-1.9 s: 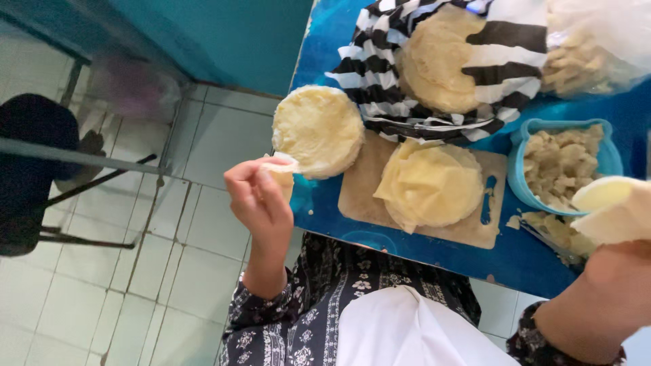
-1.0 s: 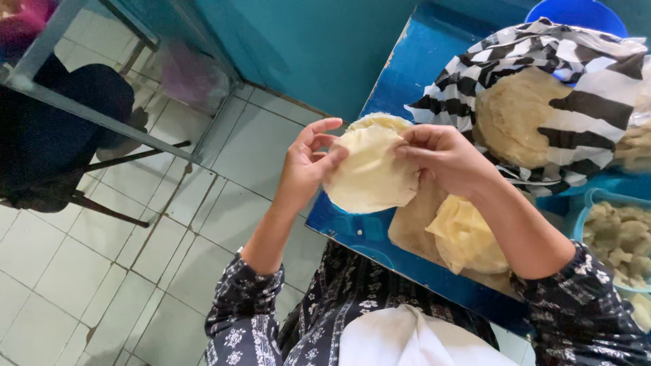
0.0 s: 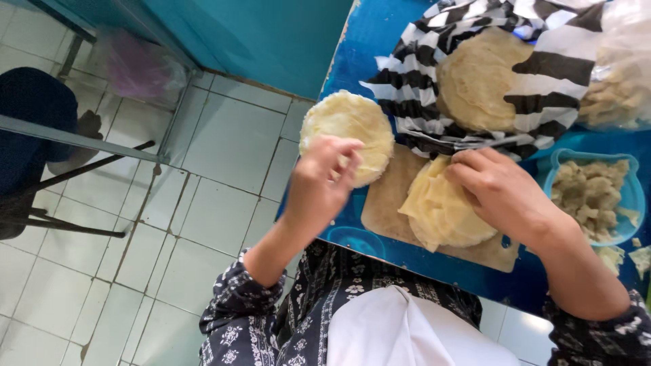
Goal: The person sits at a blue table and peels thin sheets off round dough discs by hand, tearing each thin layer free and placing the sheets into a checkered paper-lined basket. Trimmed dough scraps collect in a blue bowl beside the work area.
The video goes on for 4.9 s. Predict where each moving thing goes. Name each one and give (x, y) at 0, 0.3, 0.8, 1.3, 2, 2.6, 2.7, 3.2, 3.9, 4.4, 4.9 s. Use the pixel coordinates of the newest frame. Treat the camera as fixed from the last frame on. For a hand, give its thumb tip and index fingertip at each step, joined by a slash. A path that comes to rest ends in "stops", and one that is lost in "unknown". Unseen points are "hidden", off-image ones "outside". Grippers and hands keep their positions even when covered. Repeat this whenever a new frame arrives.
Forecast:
thin round dough sheet: (444, 197) (467, 194) (424, 188) (349, 138) (352, 133) (352, 133) hidden hidden hidden hidden hidden
thin round dough sheet: hidden hidden hidden hidden (452, 205) (420, 196) (378, 168) (351, 139) (356, 138) (356, 138) hidden
thin round dough sheet: hidden hidden hidden hidden hidden hidden hidden hidden (452, 204) (396, 186) (355, 140)
left hand: (358, 159)/(357, 147) (456, 208)/(447, 186) (385, 183)/(390, 176) (327, 114)/(322, 103) (381, 167)/(370, 121) (375, 180)/(378, 173) (345, 152)/(346, 149) (328, 119)/(323, 116) (423, 185)/(417, 166) (382, 169)/(378, 162) (331, 114)/(327, 114)
right hand: (459, 190)/(451, 178) (480, 194)/(485, 185) (455, 177)/(442, 159) (378, 120)/(370, 84) (451, 190)/(441, 181) (427, 148)/(425, 140) (395, 126)/(393, 126) (371, 108)/(373, 103) (448, 180)/(442, 169) (406, 165)/(398, 152) (375, 112)/(380, 116)

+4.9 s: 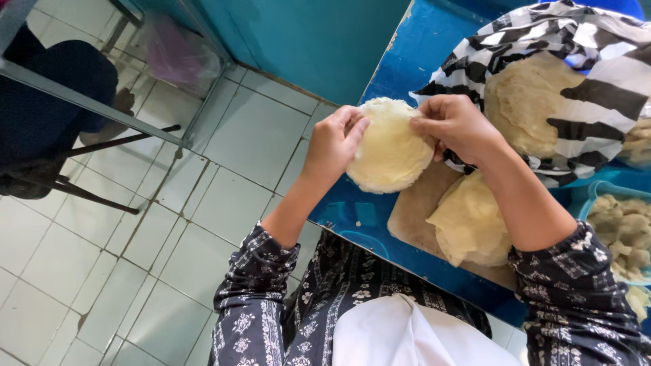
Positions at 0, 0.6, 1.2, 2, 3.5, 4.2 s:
thin round dough sheet: hidden hidden (503, 214) (445, 250) (389, 144) (400, 140)
left hand: (368, 118)/(364, 117) (355, 117)/(353, 110) (452, 198)/(458, 205) (399, 257)/(421, 228) (362, 126)/(360, 119) (365, 141)/(364, 125)
right hand: (410, 122)/(413, 127) (447, 155)/(451, 151) (478, 219)/(482, 212) (448, 246)/(443, 233) (414, 116)/(417, 115) (429, 148)/(432, 146)

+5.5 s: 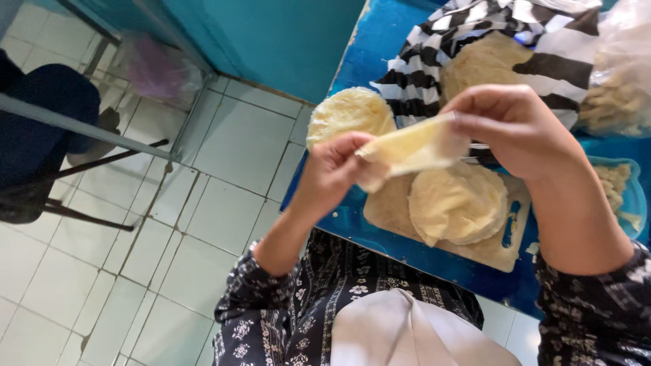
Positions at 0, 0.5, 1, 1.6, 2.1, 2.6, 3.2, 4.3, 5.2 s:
thin round dough sheet: (412, 148) (350, 131) (354, 135) (354, 135) (354, 135) hidden hidden hidden hidden
thin round dough sheet: hidden hidden hidden (444, 192) (362, 94) (351, 131) (352, 131) hidden hidden
thin round dough sheet: hidden hidden hidden hidden (443, 207) (443, 207) (443, 204) (360, 133) (352, 129)
left hand: (370, 153)/(380, 142) (334, 148)/(334, 143) (330, 179)/(336, 164) (423, 198)/(425, 186) (342, 121)/(344, 114) (324, 156)/(330, 150) (411, 198)/(409, 173) (341, 109)/(337, 107) (346, 137)/(344, 128)
right hand: (455, 120)/(445, 116) (388, 148)/(382, 143) (426, 169)/(416, 161) (463, 182)/(460, 166) (393, 116)/(388, 93) (374, 162)/(367, 159) (449, 189)/(446, 182) (376, 108)/(380, 104) (440, 176)/(431, 169)

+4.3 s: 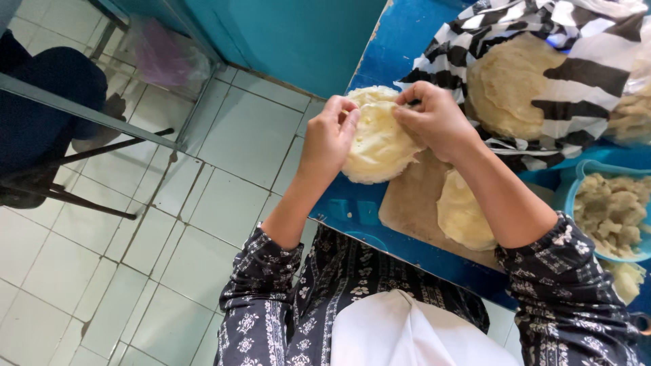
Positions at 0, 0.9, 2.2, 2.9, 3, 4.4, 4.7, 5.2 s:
thin round dough sheet: (466, 211) (466, 211) (460, 191) (374, 135) (375, 132) (373, 122) hidden hidden
thin round dough sheet: hidden hidden hidden (448, 191) (448, 191) (438, 172) (402, 148) (375, 129)
left hand: (357, 108)/(353, 106) (362, 138)/(360, 128) (448, 168)/(449, 156) (355, 97)/(349, 96) (354, 101)/(349, 100) (405, 157)/(416, 148) (371, 129)/(363, 124) (343, 96)/(339, 95)
right hand: (393, 109)/(396, 105) (456, 182)/(447, 174) (489, 184)/(482, 172) (393, 112)/(397, 107) (392, 107)/(399, 97) (454, 130)/(441, 130) (421, 132)/(418, 130) (384, 94)/(387, 97)

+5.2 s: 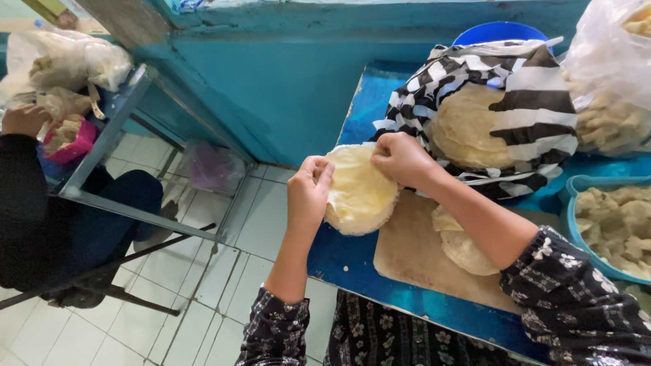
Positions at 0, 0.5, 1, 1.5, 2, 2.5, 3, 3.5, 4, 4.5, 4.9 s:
thin round dough sheet: (467, 245) (467, 245) (454, 222) (439, 245) (377, 229) (354, 190) stops
stack of round dough sheets: (469, 127) (469, 127) (469, 127) (469, 127) (469, 127) (469, 127) (469, 127) (469, 127) (469, 127) (483, 122) (581, 70)
left hand: (332, 164)/(330, 165) (319, 178)/(305, 162) (437, 226)/(443, 202) (412, 227)/(413, 214) (356, 191)/(351, 188) (344, 153)/(338, 153) (349, 164)/(344, 135) (454, 203)/(454, 181) (447, 204)/(449, 173) (460, 213)/(457, 177) (497, 201)/(497, 157)
right hand: (369, 158)/(374, 160) (398, 166)/(405, 164) (467, 208)/(458, 210) (427, 216)/(426, 207) (406, 192)/(400, 183) (378, 162)/(380, 164) (448, 146)/(458, 137) (473, 156)/(483, 143) (464, 164)/(472, 138) (512, 97)/(522, 102) (627, 63)/(635, 61)

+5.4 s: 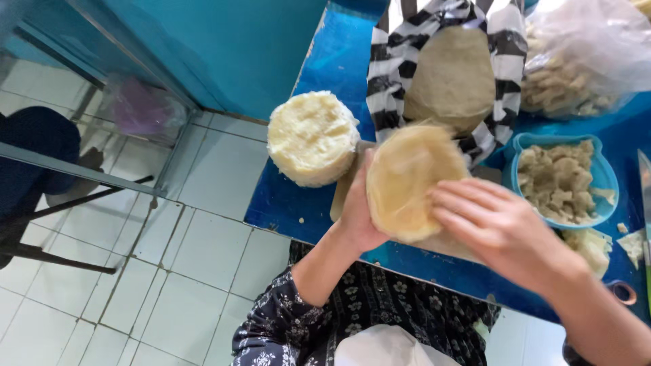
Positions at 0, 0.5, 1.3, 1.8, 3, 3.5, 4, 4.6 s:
stack of round dough sheets: (415, 182) (407, 203) (379, 206) (395, 189) (363, 191) (380, 185) (378, 188) (383, 181)
thin round dough sheet: hidden hidden hidden hidden (500, 193) (473, 200) stops
left hand: (375, 152)/(425, 153) (380, 206)/(407, 199) (344, 198)/(382, 188) (388, 228)/(410, 225) (336, 201)/(364, 188) (377, 234)/(393, 213) (376, 236)/(388, 210) (383, 221)/(388, 199)
right hand: (465, 226)/(448, 205) (404, 228)/(404, 225) (438, 226)/(450, 212) (397, 239)/(403, 223) (489, 220)/(498, 209) (384, 236)/(387, 228) (403, 229)/(405, 227) (405, 218)/(400, 211)

